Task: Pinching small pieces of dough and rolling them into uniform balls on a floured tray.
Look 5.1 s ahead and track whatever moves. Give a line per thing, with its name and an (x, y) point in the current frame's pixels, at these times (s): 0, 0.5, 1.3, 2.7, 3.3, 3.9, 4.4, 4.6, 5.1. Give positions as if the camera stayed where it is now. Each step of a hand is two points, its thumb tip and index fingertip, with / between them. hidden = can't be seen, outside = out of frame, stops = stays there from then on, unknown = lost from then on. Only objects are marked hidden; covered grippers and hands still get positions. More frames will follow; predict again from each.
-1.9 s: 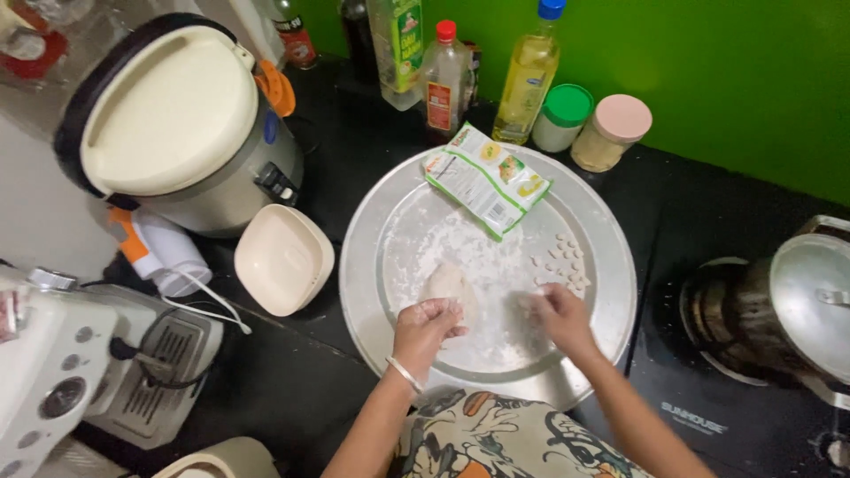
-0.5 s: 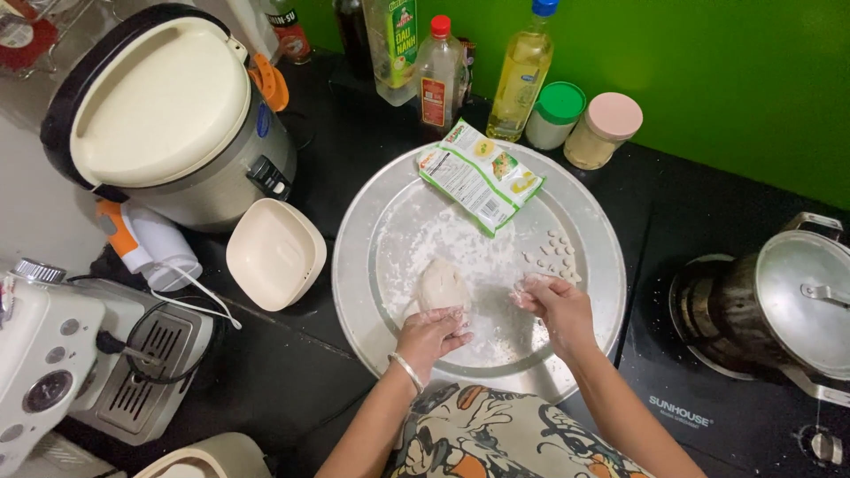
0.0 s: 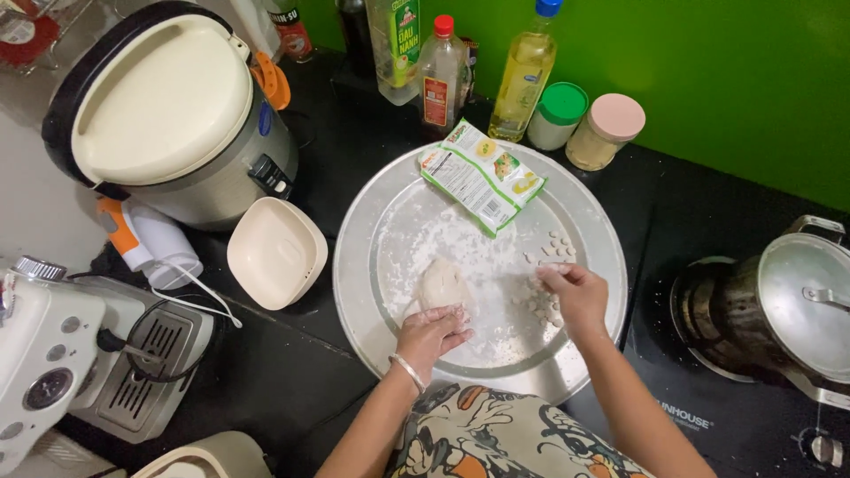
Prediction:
hand-sized piece of white dough: (456, 319) (459, 317) (432, 319) (450, 316) (449, 310) (409, 313) (417, 312) (416, 305) (451, 290)
small dough ball: hidden hidden (551, 284) (558, 225) hidden hidden hidden hidden hidden
left hand: (463, 315)/(462, 311) (465, 316)/(457, 299) (426, 309)/(437, 301) (456, 308)/(458, 302) (438, 292)/(450, 294) (403, 301)/(400, 295) (416, 324)/(414, 302) (414, 312)/(402, 302) (453, 307)/(439, 270)
right hand: (538, 272)/(546, 268) (483, 331)/(482, 309) (561, 277)/(562, 292) (553, 240)/(556, 217) (468, 303)/(464, 303) (504, 261)/(506, 260) (481, 287)/(476, 280) (470, 302)/(469, 292) (474, 294)/(478, 265)

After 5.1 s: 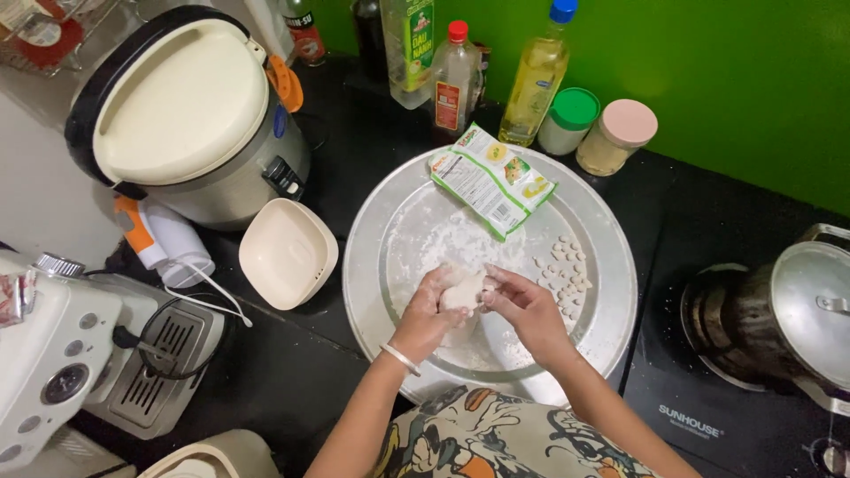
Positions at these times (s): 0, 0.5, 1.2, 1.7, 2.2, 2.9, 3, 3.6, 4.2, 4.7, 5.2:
hand-sized piece of white dough: (462, 293) (469, 313) (460, 319) (456, 328) (457, 329) (479, 331) (481, 328) (467, 339) (476, 338) (471, 339) (465, 339)
small dough ball: hidden hidden (540, 291) (524, 288) (562, 275) hidden hidden hidden hidden hidden hidden
small dough ball: hidden hidden hidden hidden hidden hidden (503, 313) (538, 296) (516, 296) (529, 294) (561, 250)
left hand: (463, 311)/(450, 274) (478, 314)/(481, 313) (456, 300)/(461, 310) (459, 307)/(462, 319) (450, 296)/(460, 310) (497, 309)/(493, 324) (496, 307)/(497, 320) (471, 307)/(469, 319) (474, 311)/(475, 331) stops
right hand: (485, 298)/(489, 269) (485, 324)/(486, 304) (545, 291)/(545, 287) (531, 286)/(530, 283) (565, 287)/(560, 277) (494, 321)/(492, 316) (498, 317)/(501, 311) (537, 289)/(535, 285) (522, 297)/(520, 283) (532, 293)/(534, 285) (584, 270)/(573, 242)

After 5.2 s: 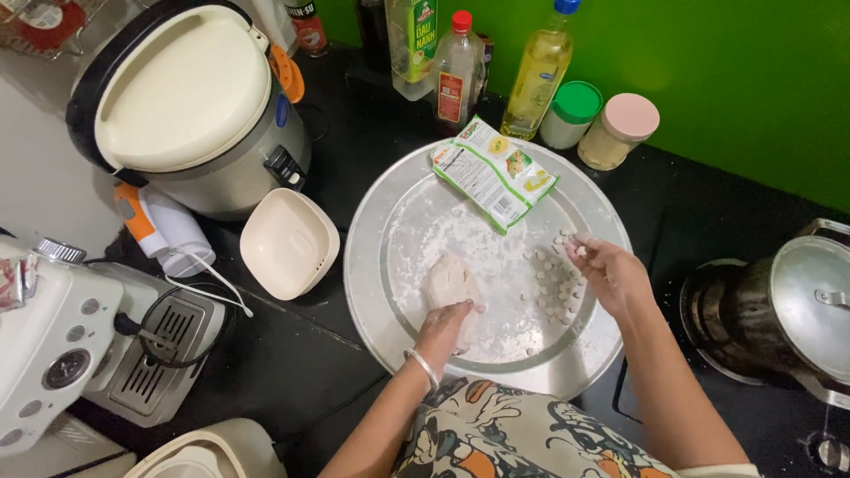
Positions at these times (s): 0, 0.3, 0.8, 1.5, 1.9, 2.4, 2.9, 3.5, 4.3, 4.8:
hand-sized piece of white dough: (467, 329) (466, 330) (467, 327) (476, 327) (479, 315) (431, 315) (482, 328) (459, 323) (456, 326) (456, 329)
small dough ball: (564, 242) (563, 240) (577, 218) (550, 202) stops
small dough ball: hidden hidden hidden hidden (524, 282) (591, 251) (512, 290) (535, 287) (541, 298) (545, 275)
left hand: (473, 299)/(473, 316) (468, 301)/(472, 319) (473, 295)/(477, 314) (495, 311)/(489, 311) (496, 301)/(488, 300) (419, 304)/(420, 295) (496, 294)/(499, 309) (470, 300)/(464, 295) (465, 302)/(465, 297) (463, 301)/(464, 298)
right hand: (587, 263)/(576, 235) (584, 241)/(580, 231) (582, 220)/(575, 217) (498, 319)/(496, 306) (521, 283)/(521, 279) (601, 251)/(599, 255) (512, 291)/(509, 297) (548, 286)/(544, 281) (563, 283)/(544, 281) (562, 276)/(551, 263)

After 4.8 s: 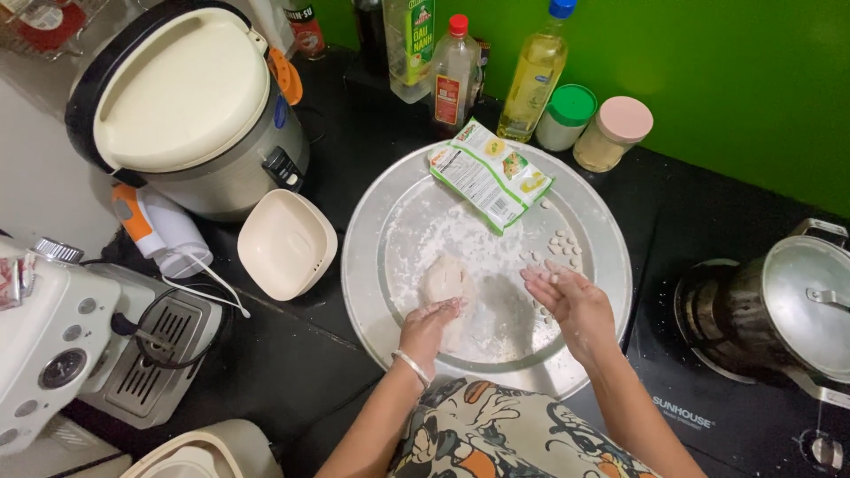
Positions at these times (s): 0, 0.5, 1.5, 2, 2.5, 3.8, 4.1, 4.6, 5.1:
hand-sized piece of white dough: (452, 329) (453, 330) (458, 329) (461, 335) (461, 339) (465, 334) (466, 333) (472, 337) (473, 329)
small dough ball: (539, 275) (569, 266) (578, 262) hidden hidden hidden hidden hidden hidden
small dough ball: hidden hidden (526, 348) (524, 337) (531, 293) (537, 288) (556, 278) (571, 273) (554, 278)
left hand: (459, 301)/(459, 299) (461, 303)/(462, 300) (472, 309)/(462, 304) (466, 300)/(471, 309) (471, 310)/(470, 308) (450, 310)/(460, 321) (461, 306)/(470, 313) (482, 321)/(478, 313) (479, 311)/(478, 307)
right hand: (555, 275)/(545, 263) (566, 268)/(568, 255) (573, 265)/(580, 252) (521, 351)/(525, 351) (541, 307)/(537, 296) (543, 282)/(532, 277) (562, 268)/(560, 272) (574, 278)/(577, 270) (559, 287)/(556, 275)

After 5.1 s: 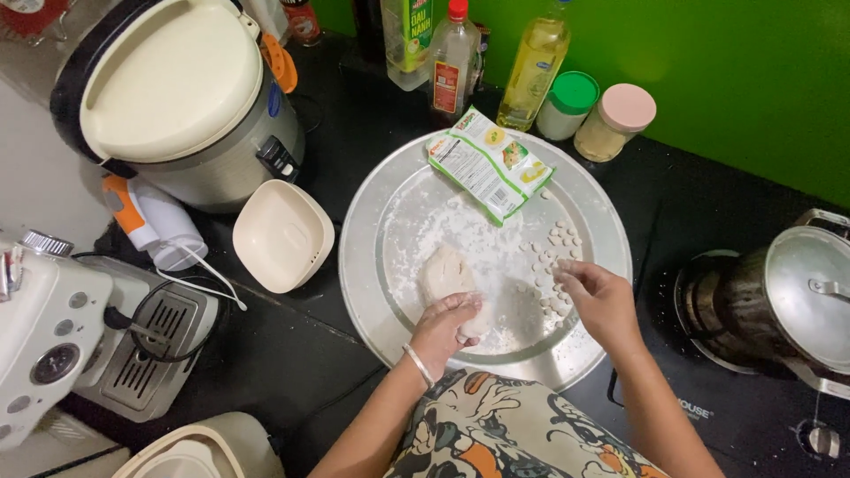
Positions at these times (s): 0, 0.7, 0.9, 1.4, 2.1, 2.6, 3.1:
hand-sized piece of white dough: (474, 321) (479, 329) (479, 331) (445, 311) (459, 315) stops
small dough ball: hidden hidden (495, 314) (551, 282) (536, 276) (536, 281) (558, 281)
left hand: (480, 303)/(479, 299) (492, 312)/(487, 307) (490, 317)/(487, 316) (452, 308)/(448, 303) (466, 300)/(463, 303) stops
right hand: (561, 278)/(558, 267) (487, 329)/(488, 310) (492, 328)/(492, 314) (547, 285)/(549, 274) (543, 275)/(529, 271) (546, 275)/(536, 276) (572, 261)/(563, 293)

